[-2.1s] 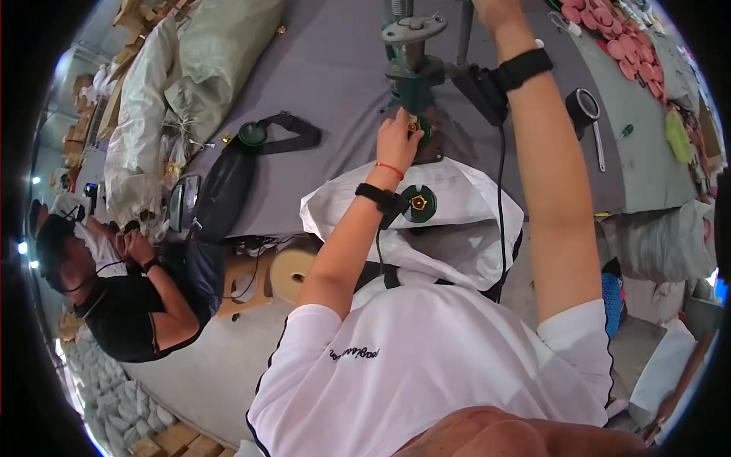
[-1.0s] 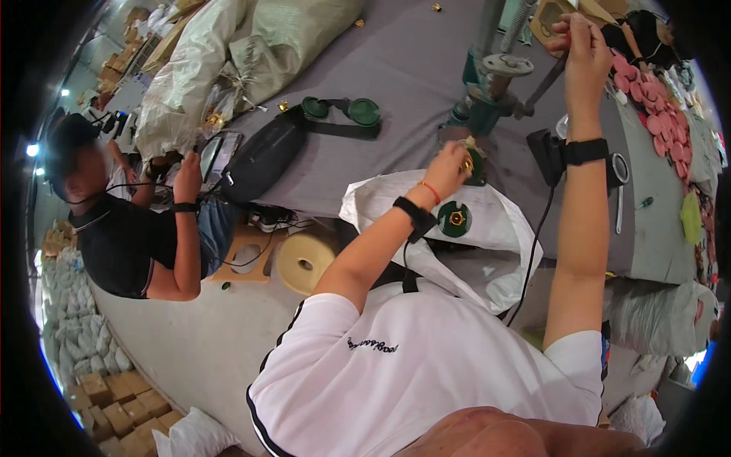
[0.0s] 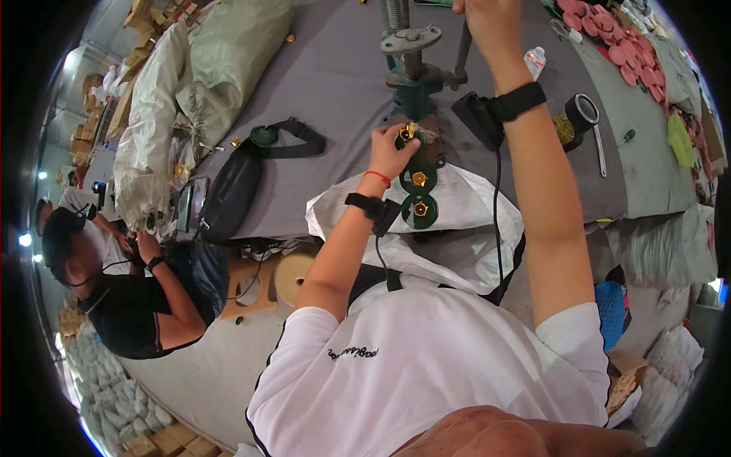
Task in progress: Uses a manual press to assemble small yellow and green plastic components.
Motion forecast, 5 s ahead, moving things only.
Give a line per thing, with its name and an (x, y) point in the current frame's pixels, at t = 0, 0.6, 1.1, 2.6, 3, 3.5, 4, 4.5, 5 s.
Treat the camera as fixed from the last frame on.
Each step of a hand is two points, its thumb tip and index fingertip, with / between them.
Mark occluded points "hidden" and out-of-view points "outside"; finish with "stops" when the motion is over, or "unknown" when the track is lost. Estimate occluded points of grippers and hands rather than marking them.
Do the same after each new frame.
press lever with red knob: (465, 43) (476, 131) (462, 41) (459, 37) (464, 35) (466, 36) (473, 123) (461, 49) (473, 64)
green disc with gold flower: (408, 137) (417, 137) (410, 145) (421, 177) stops
green disc with gold flower: (264, 136) (264, 136) (264, 136) (342, 118) (384, 143) (417, 133) (417, 135) (409, 139) (420, 181)
left hand: (417, 147)/(405, 126) (427, 144)/(416, 123) (428, 148)/(418, 131) (356, 126)/(349, 110) (388, 142)/(380, 130) (428, 138)/(412, 106) (431, 142)/(406, 105) (414, 146)/(407, 136) (415, 193)/(419, 172)
right hand: outside (488, 185)/(482, 177) outside outside outside outside (486, 184)/(482, 176) outside outside

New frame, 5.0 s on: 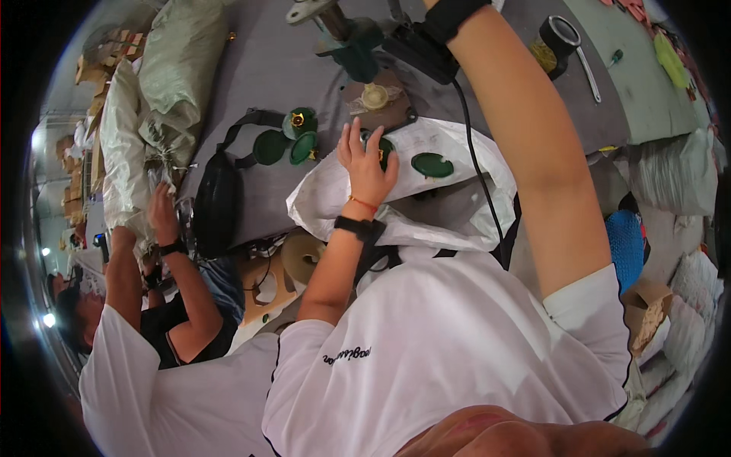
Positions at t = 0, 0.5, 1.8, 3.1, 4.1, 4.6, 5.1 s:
press lever with red knob: (395, 7) hidden outside (430, 73) outside outside (415, 62)
green disc with gold flower: (379, 151) (374, 165) (374, 165) (374, 165) (374, 165) hidden hidden
green disc with gold flower: (299, 122) (299, 122) (299, 122) (299, 122) (305, 124) (372, 100) (370, 98)
green disc with gold flower: (304, 149) (304, 149) (344, 112) (380, 98) (405, 188) stops
left hand: (386, 160)/(383, 137) (414, 172)/(419, 162) (336, 111)/(340, 114) (385, 104)/(361, 80) (313, 115)/(290, 103) (382, 102)/(361, 83) (387, 99)/(358, 74)
right hand: outside outside outside (461, 130)/(451, 127) outside outside (463, 106)/(452, 97)

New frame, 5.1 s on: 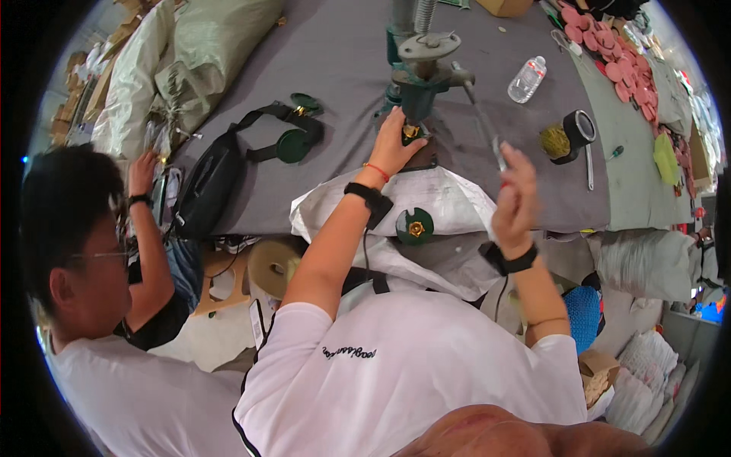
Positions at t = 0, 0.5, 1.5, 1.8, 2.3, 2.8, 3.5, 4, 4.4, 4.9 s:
press lever with red knob: (485, 126) (480, 46) (472, 46) (468, 34) (484, 137) (483, 41) (477, 44) (470, 44) (485, 47) (482, 130)
green disc with gold flower: (411, 134) (406, 227) stops
green disc with gold flower: (292, 145) (292, 145) (415, 134) (419, 139) (413, 134) (414, 137) (410, 194) stops
green disc with gold flower: (304, 104) (304, 104) (304, 104) (304, 104) (304, 104) (304, 104) (304, 104) (413, 140) (415, 135) (408, 135)
left hand: (424, 140)/(407, 107) (373, 151)/(348, 132) (407, 138)/(395, 121) (410, 140)/(404, 122) (417, 140)/(407, 120) (416, 148)/(412, 128) (339, 113)/(333, 104) (404, 141)/(399, 125) (411, 136)/(400, 119) (417, 142)/(405, 117)
right hand: (510, 176)/(503, 166) outside outside outside (491, 192)/(486, 190) outside outside outside outside (506, 189)/(497, 179)

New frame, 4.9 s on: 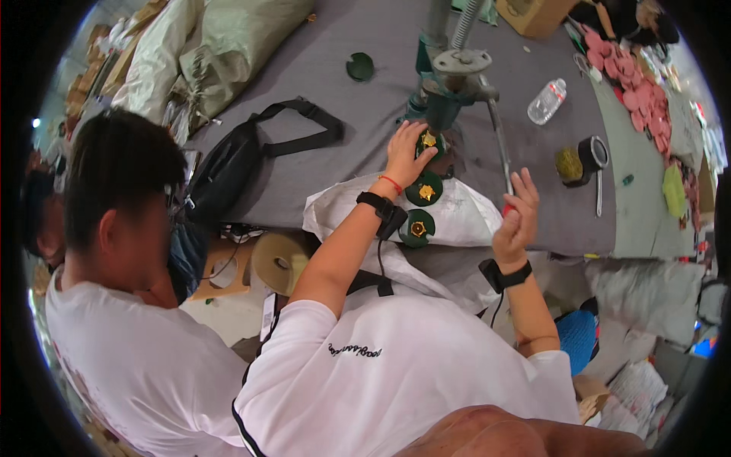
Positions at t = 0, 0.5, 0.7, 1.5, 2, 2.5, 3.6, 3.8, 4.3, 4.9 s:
press lever with red knob: (500, 146) (506, 63) (506, 59) (504, 59) (508, 65) (504, 60) (505, 43) stops
green disc with gold flower: (424, 190) (424, 190) (424, 190) (424, 190) (424, 190) (424, 190) (424, 190) (437, 240) hidden hidden
green disc with gold flower: (428, 144) (431, 173) (426, 180) (426, 180) (426, 180) (426, 180) (422, 205) (422, 220) hidden hidden
green disc with gold flower: (360, 67) (360, 67) (360, 67) (381, 57) (396, 99) (442, 144) (456, 198) (452, 217) hidden hidden
left hand: (435, 151)/(426, 126) (435, 169)/(428, 152) (379, 90)/(378, 82) (379, 79)/(378, 79) (399, 110)/(395, 101) (437, 148)/(428, 131) (431, 192)/(425, 168) (431, 221)/(430, 199) (428, 286)/(432, 276) (379, 265)/(384, 259)
right hand: (519, 205)/(512, 195) outside outside outside outside outside (453, 166)/(465, 146) (441, 216)/(444, 202) (436, 345)/(413, 330) (399, 426)/(364, 417)

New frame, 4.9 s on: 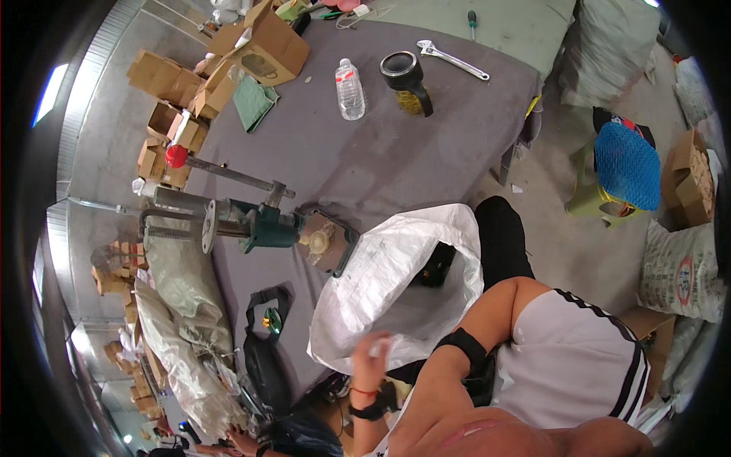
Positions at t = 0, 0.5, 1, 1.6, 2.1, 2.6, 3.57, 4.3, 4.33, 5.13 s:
green-handled screwdriver: (472, 25) (472, 25) (472, 25) (472, 25) (472, 25) (470, 25) (443, 42) (454, 58) (451, 60) (454, 67)
left hand: (387, 343)/(386, 335) (356, 336)/(343, 304) (359, 333)/(349, 302) (357, 329)/(347, 299) (361, 336)/(346, 306) (362, 345)/(349, 319) (363, 332)/(352, 301) (363, 327)/(353, 296) (363, 327)/(352, 297) (403, 340)/(391, 324)
right hand: outside (460, 436)/(412, 456) (475, 399)/(432, 423) (513, 419)/(484, 431) (470, 129)/(460, 118) (464, 48)/(472, 38) (464, 61)/(465, 53) (474, 71)/(474, 67) (475, 73)/(474, 69) (509, 212)/(507, 192)

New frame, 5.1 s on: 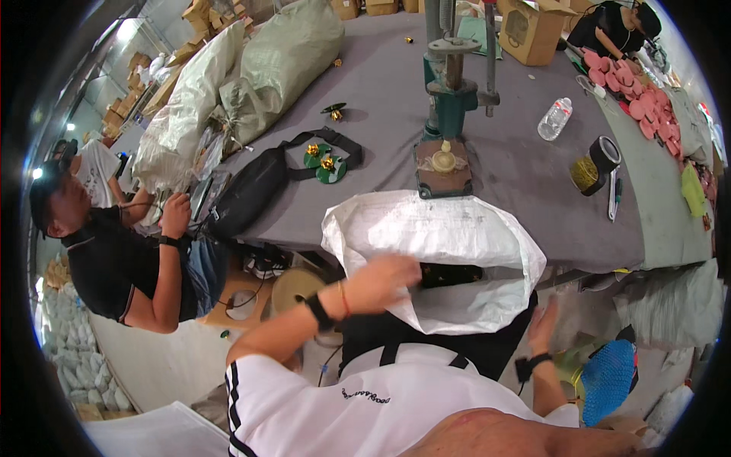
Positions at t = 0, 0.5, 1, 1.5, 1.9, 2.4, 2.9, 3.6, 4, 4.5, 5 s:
left hand: (400, 298)/(413, 276) (371, 347)/(384, 328) (373, 347)/(388, 328) (375, 346)/(387, 331) (374, 347)/(388, 331) (379, 342)/(388, 330) (379, 345)/(387, 330) (382, 343)/(395, 323) (385, 323)/(386, 300) (382, 325)/(379, 305) (385, 324)/(391, 308)
right hand: (538, 308)/(550, 296) (485, 358)/(493, 339) (487, 355)/(495, 336) (486, 355)/(495, 338) (486, 356)/(495, 339) (486, 353)/(495, 336) (486, 353)/(496, 336) (488, 354)/(494, 333) (492, 350)/(496, 331) (560, 256)/(566, 254) (553, 264)/(559, 259)

